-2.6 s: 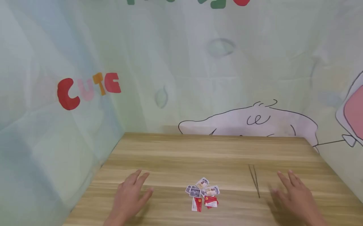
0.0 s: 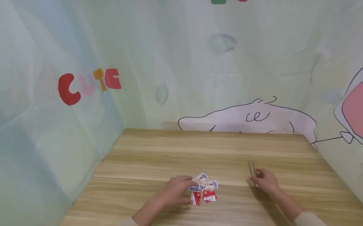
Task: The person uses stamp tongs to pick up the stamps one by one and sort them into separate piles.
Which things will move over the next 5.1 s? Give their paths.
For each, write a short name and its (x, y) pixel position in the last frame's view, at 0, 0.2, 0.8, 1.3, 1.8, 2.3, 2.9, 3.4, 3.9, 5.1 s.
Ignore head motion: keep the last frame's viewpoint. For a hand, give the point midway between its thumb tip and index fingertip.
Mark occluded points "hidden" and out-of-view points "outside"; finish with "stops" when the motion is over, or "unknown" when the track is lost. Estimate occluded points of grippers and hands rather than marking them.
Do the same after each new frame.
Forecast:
metal stamp tongs: (252, 171) (252, 171) (252, 171) (252, 171) (251, 171) (251, 170) (252, 170) (251, 172) (245, 173) (239, 182)
left hand: (188, 191) (190, 193) (195, 194) (195, 196) (196, 197) (195, 196) (195, 197) (195, 196) (196, 196) (198, 194)
right hand: (245, 172) (244, 172) (245, 173) (245, 173) (245, 174) (246, 175) (249, 175) (249, 175) (242, 175) (235, 181)

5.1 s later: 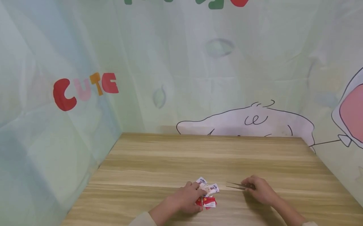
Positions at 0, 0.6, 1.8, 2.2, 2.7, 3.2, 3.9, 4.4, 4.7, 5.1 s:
metal stamp tongs: (239, 186) (236, 190) (229, 188) (231, 185) (232, 182) (230, 177) (219, 168) (210, 163) (207, 162) (206, 159)
white illustrated stamp: (212, 190) (212, 190) (211, 188) (215, 182) (214, 179) (213, 172) (204, 163) (197, 159) (194, 157) (193, 153)
right hand: (235, 186) (232, 189) (224, 188) (228, 186) (228, 183) (226, 177) (217, 169) (208, 165) (205, 163) (203, 160)

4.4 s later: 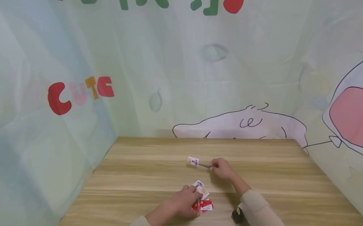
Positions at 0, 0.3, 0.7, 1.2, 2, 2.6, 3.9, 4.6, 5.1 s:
metal stamp tongs: (206, 166) (204, 164) (202, 161) (202, 161) (204, 165) (207, 168) (216, 182) (221, 192) (222, 200)
left hand: (194, 204) (194, 204) (193, 205) (194, 204) (194, 205) (193, 204) (193, 215) stops
right hand: (204, 167) (202, 166) (199, 163) (199, 162) (202, 167) (204, 171) (214, 185) (220, 194) (222, 200)

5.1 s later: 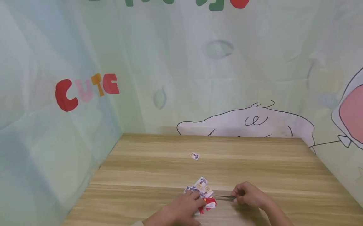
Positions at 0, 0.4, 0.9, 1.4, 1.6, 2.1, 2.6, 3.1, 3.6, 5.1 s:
metal stamp tongs: (226, 198) (227, 202) (225, 203) (225, 201) (224, 200) (224, 200) (224, 198) (228, 196) (231, 193) (234, 173)
red and white stamp: (209, 203) (209, 203) (209, 203) (209, 203) (209, 201) (209, 201) (210, 200) (212, 197) (215, 192) (221, 168)
left hand: (197, 213) (197, 213) (196, 213) (196, 214) (196, 213) (198, 213) (198, 213) (197, 210) (189, 206) (182, 200)
right hand: (225, 198) (226, 202) (225, 203) (223, 201) (223, 200) (222, 200) (223, 198) (226, 197) (229, 196) (233, 176)

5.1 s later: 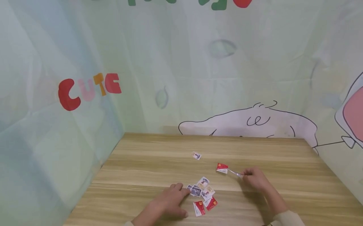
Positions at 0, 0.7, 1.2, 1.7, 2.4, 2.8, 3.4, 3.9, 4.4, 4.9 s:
metal stamp tongs: (236, 173) (232, 165) (232, 163) (231, 163) (230, 163) (230, 165) (228, 167) (228, 166) (228, 164) (231, 162)
red and white stamp: (222, 168) (219, 160) (220, 159) (220, 159) (220, 159) (220, 160) (218, 161) (219, 161) (218, 158) (219, 158)
right hand: (235, 176) (230, 168) (229, 166) (228, 165) (228, 166) (228, 167) (226, 169) (226, 168) (226, 165) (230, 164)

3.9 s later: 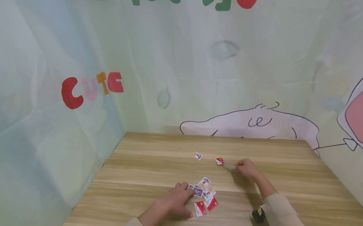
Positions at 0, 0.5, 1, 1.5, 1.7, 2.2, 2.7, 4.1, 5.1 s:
metal stamp tongs: (230, 166) (230, 164) (233, 163) (237, 163) (237, 163) (236, 167) (235, 171) (221, 189) (220, 195)
right hand: (227, 169) (228, 166) (232, 165) (235, 165) (236, 166) (235, 170) (233, 174) (221, 191) (220, 196)

